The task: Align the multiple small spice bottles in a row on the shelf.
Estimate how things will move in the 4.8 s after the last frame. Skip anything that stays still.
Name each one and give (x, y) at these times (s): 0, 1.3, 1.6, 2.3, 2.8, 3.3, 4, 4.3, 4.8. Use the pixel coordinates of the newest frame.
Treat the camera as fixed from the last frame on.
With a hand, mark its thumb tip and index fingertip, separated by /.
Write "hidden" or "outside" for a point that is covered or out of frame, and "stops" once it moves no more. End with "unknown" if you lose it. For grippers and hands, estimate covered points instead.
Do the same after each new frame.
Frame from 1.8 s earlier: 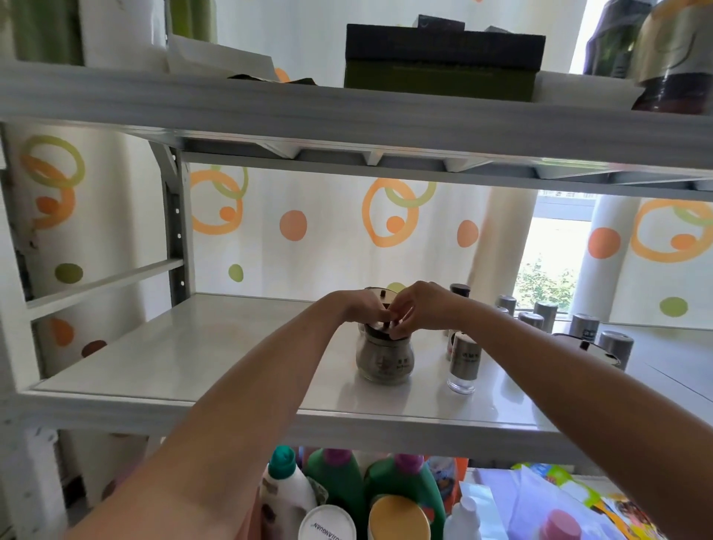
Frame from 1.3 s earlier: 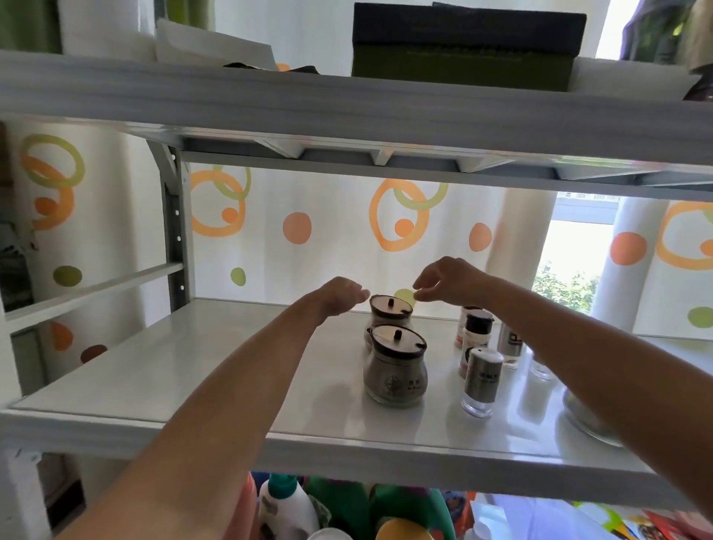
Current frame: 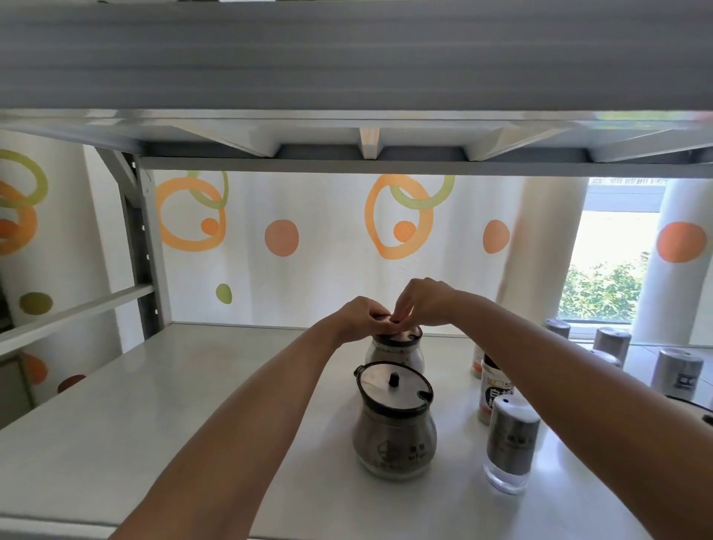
left hand: (402, 330)/(372, 319) outside/(670, 401) outside/(696, 451) (633, 330)/(573, 329) (558, 328)/(521, 339) (549, 337)/(530, 315) (508, 321)/(489, 308) (471, 296)/(462, 299) (480, 327)/(478, 312)
right hand: (391, 330)/(392, 323) outside/(712, 414) outside/(712, 433) outside (590, 341)/(577, 326) (569, 360)/(575, 352) (512, 330)/(513, 318) (489, 326)/(493, 302) (497, 325)/(490, 313)

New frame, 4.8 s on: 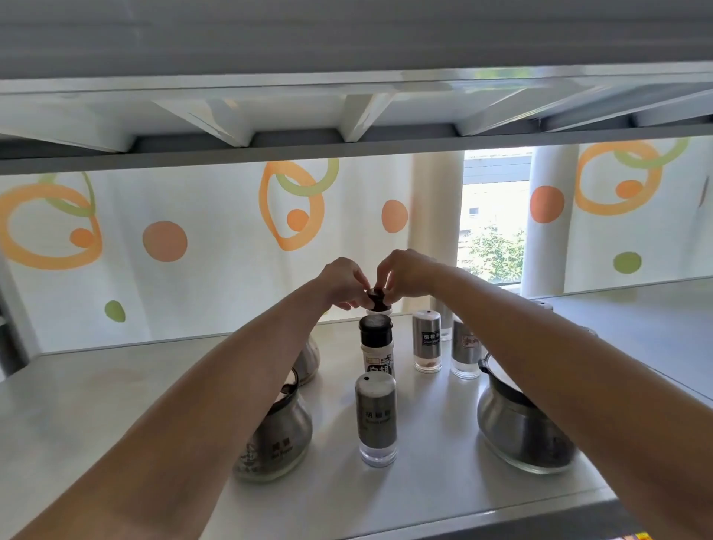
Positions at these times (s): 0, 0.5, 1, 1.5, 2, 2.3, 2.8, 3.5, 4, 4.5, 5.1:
left hand: (367, 307)/(368, 292) (377, 309)/(377, 296) (353, 295)/(356, 273) (353, 333)/(361, 306) (357, 319)/(368, 290) (389, 291)/(388, 275) (422, 296)/(420, 279) (451, 305)/(444, 290) (439, 310)/(434, 295) (433, 308)/(435, 293) (433, 307)/(440, 286)
right hand: (383, 302)/(377, 292) (375, 307)/(379, 295) (371, 291)/(364, 280) (366, 395)/(352, 369) (377, 358)/(368, 342) (438, 297)/(439, 287) (456, 294)/(454, 282) (452, 299)/(446, 293) (441, 305)/(446, 297) (436, 307)/(438, 299) (447, 300)/(445, 294)

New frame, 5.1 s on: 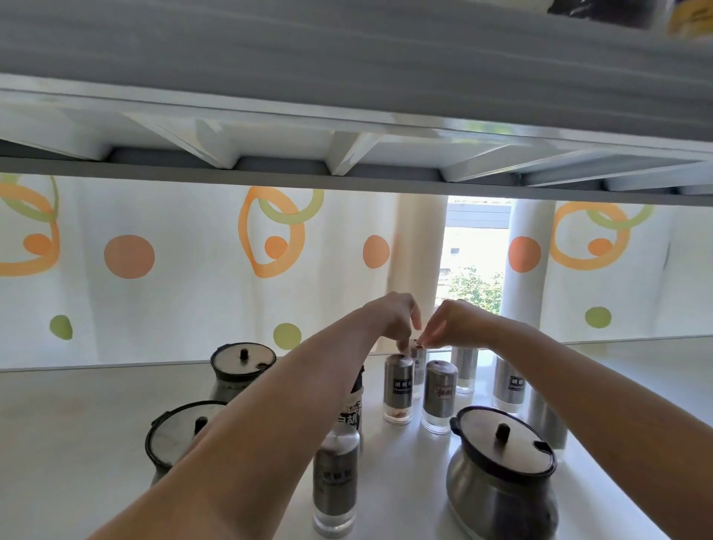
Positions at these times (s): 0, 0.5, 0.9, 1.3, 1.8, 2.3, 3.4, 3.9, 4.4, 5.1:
left hand: (407, 351)/(416, 329) (439, 333)/(451, 320) (440, 337)/(457, 329) (448, 332)/(462, 334) (449, 336)/(459, 335) (448, 338)/(464, 337) (476, 340)/(528, 347) (493, 367)/(538, 382) stops
right hand: (423, 345)/(421, 338) (470, 335)/(460, 326) (470, 348)/(463, 341) (455, 348)/(473, 342) (455, 355)/(462, 336) (454, 358)/(470, 342) (559, 412)/(530, 382) (556, 427)/(536, 385) (525, 447)/(538, 411) (523, 454)/(536, 412)

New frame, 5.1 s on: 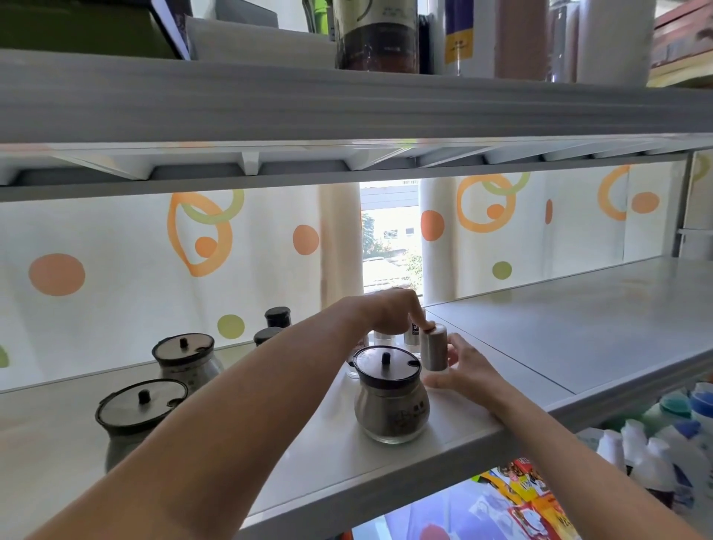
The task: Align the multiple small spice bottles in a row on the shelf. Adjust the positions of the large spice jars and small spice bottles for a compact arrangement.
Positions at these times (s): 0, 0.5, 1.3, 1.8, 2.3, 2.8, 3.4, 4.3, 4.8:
large steel spice jar with black-rimmed lid: (392, 395) (392, 395) (392, 395) (392, 395) (392, 395) (391, 394) (390, 392) (294, 307) (93, 340)
left hand: (393, 319)/(427, 324) (404, 320)/(434, 326) (405, 324)/(437, 319) (324, 282)/(305, 250) (344, 359)/(316, 294) (375, 403)/(348, 353) (407, 406)/(374, 363) (310, 299)/(284, 270) (92, 325)/(107, 295)
right hand: (420, 378)/(431, 347) (420, 379)/(434, 353) (418, 378)/(430, 349) (459, 340)/(474, 268) (425, 409)/(430, 302) (407, 428)/(422, 354) (399, 425)/(394, 372) (307, 341)/(313, 300) (88, 347)/(123, 319)

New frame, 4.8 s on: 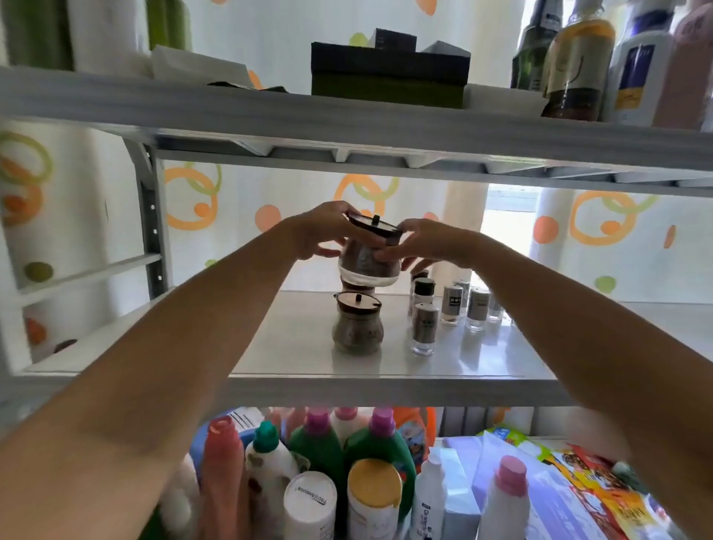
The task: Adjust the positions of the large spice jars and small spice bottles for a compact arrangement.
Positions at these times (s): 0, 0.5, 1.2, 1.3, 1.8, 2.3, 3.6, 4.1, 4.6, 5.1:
large steel spice jar with black-rimmed lid: (371, 252) (357, 321) (356, 336) (356, 334) (357, 331) (372, 334) stops
small steel-sleeved glass spice shaker: (496, 308) (496, 308) (496, 308) (496, 308) (496, 308) (496, 308) (547, 320) (529, 324) (475, 330) (451, 329)
left hand: (383, 242)/(372, 230) (369, 317)/(357, 288) (366, 337)/(359, 305) (367, 335)/(357, 301) (357, 334)/(354, 307) (355, 249)/(331, 225) (518, 317)/(545, 298) (491, 294)/(528, 300) (436, 288)/(470, 302) (435, 308)/(452, 301)
right hand: (376, 254)/(385, 244) (362, 330)/(369, 306) (360, 342)/(366, 321) (361, 341)/(366, 321) (364, 338)/(367, 322) (426, 251)/(434, 255) (544, 341)/(547, 326) (524, 346)/(523, 332) (471, 352)/(472, 337) (448, 347)/(452, 335)

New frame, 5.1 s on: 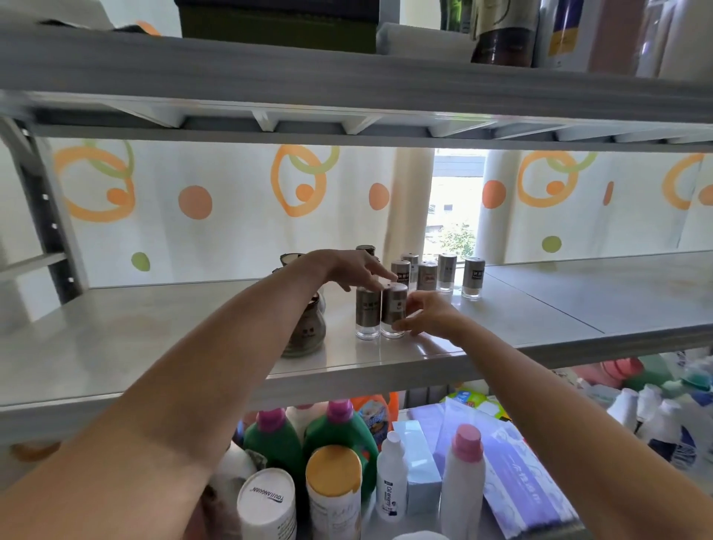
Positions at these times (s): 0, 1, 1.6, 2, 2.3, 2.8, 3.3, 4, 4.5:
small steel-sleeved spice shaker with red label: (427, 279) (427, 279) (427, 283) (430, 286) (445, 296) (422, 323) (379, 325) (365, 320) (365, 319)
left hand: (375, 288)/(395, 279) (388, 278)/(392, 262) (424, 271)/(426, 259) (427, 274)/(431, 266) (439, 282)/(449, 272) (413, 302)/(427, 294) (371, 307)/(383, 301) (360, 299)/(371, 293) (372, 273)/(375, 270)
right hand: (394, 328)/(397, 314) (428, 329)/(429, 308) (426, 300)/(439, 277) (426, 301)/(427, 287) (444, 314)/(442, 297) (420, 346)/(419, 325) (371, 348)/(374, 323) (359, 342)/(372, 318) (411, 341)/(415, 318)

